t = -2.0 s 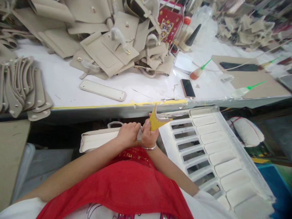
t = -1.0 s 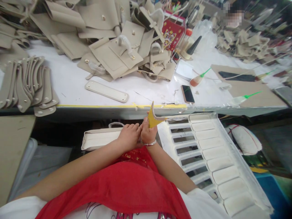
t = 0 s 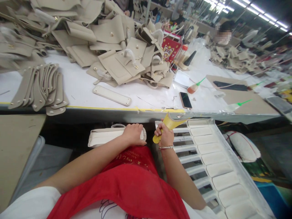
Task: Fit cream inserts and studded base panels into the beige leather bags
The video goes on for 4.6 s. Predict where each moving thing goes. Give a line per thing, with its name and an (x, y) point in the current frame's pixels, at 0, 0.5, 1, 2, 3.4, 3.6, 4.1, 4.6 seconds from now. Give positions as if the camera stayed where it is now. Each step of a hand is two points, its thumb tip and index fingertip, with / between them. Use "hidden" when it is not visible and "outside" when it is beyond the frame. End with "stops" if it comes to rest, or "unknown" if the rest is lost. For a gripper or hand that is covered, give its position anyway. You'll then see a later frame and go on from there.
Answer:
yellow plastic scraper tool: (167, 125) (135, 131) (104, 121) (102, 127) (106, 158) (96, 161) (92, 159) (96, 156)
beige leather bag with cream insert: (117, 136) (118, 138) (121, 138) (126, 140) (119, 138) (120, 138) (122, 136) (125, 136)
left hand: (145, 143)/(141, 130) (96, 135)/(96, 124) (74, 130)/(96, 129) (84, 135)/(96, 135) (82, 132)/(98, 132) (75, 130)/(96, 130) (79, 129)/(98, 128) (89, 126)/(101, 127)
right hand: (161, 123)/(162, 119) (129, 134)/(126, 130) (86, 121)/(97, 119) (85, 131)/(93, 128) (94, 162)/(98, 163) (84, 163)/(91, 163) (84, 155)/(90, 157) (94, 150)/(94, 155)

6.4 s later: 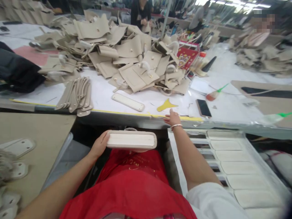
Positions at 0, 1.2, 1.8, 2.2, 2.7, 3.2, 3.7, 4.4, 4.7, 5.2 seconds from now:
studded beige base panel: (128, 102) (128, 102) (130, 102) (134, 116) (129, 140) (128, 139) (126, 140) (133, 139) stops
left hand: (110, 134)/(112, 131) (110, 147)/(116, 132) (125, 114)/(122, 98) (121, 114)/(124, 113) (118, 136)/(115, 135) (119, 133)/(115, 133) (117, 134)/(113, 134) (108, 133)/(107, 135) (106, 130)/(106, 134) (108, 130)/(104, 134)
right hand: (168, 111)/(164, 113) (149, 150)/(146, 134) (137, 117)/(139, 104) (148, 115)/(148, 118) (157, 140)/(159, 147) (155, 140)/(158, 146) (155, 140)/(157, 146) (152, 137)/(157, 146) (150, 138)/(155, 146) (150, 138)/(154, 145)

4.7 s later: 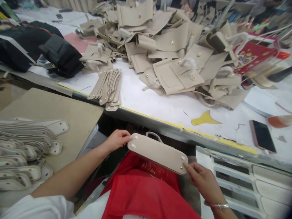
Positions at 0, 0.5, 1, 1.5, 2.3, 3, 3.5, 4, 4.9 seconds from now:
beige leather bag with cream insert: (157, 152) (157, 152) (157, 152) (157, 153) (158, 154) (161, 156) (157, 154) stops
studded beige base panel: (158, 154) (156, 152) (155, 152) (162, 156) (168, 159) (167, 160) (156, 154) (150, 152) (152, 149)
left hand: (133, 138)/(131, 141) (134, 138)/(129, 141) (133, 138)/(129, 141) (140, 142)/(143, 137) (182, 176)/(187, 157) (173, 166)/(173, 145) (131, 141)/(127, 144) (130, 141)/(126, 143) (133, 141)/(128, 140)
right hand: (183, 163)/(187, 174) (182, 163)/(186, 173) (182, 163)/(187, 174) (187, 164)/(189, 174) (189, 167)/(191, 175) (188, 165)/(193, 169) (130, 154)/(137, 135) (130, 150)/(135, 136) (133, 153)/(139, 134)

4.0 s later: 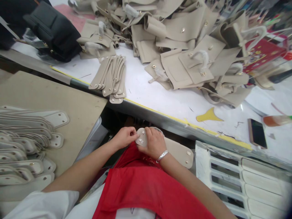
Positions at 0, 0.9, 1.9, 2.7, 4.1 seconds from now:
beige leather bag with cream insert: (163, 149) (165, 147) (162, 143) (165, 148) (164, 148)
left hand: (139, 135)/(135, 138) (143, 137)/(138, 135) (144, 135)/(136, 139) (148, 140)/(138, 141) (160, 145)/(159, 137)
right hand: (139, 144)/(144, 130) (143, 148)/(149, 129) (143, 147)/(150, 129) (196, 157)/(191, 150) (175, 151)/(176, 144)

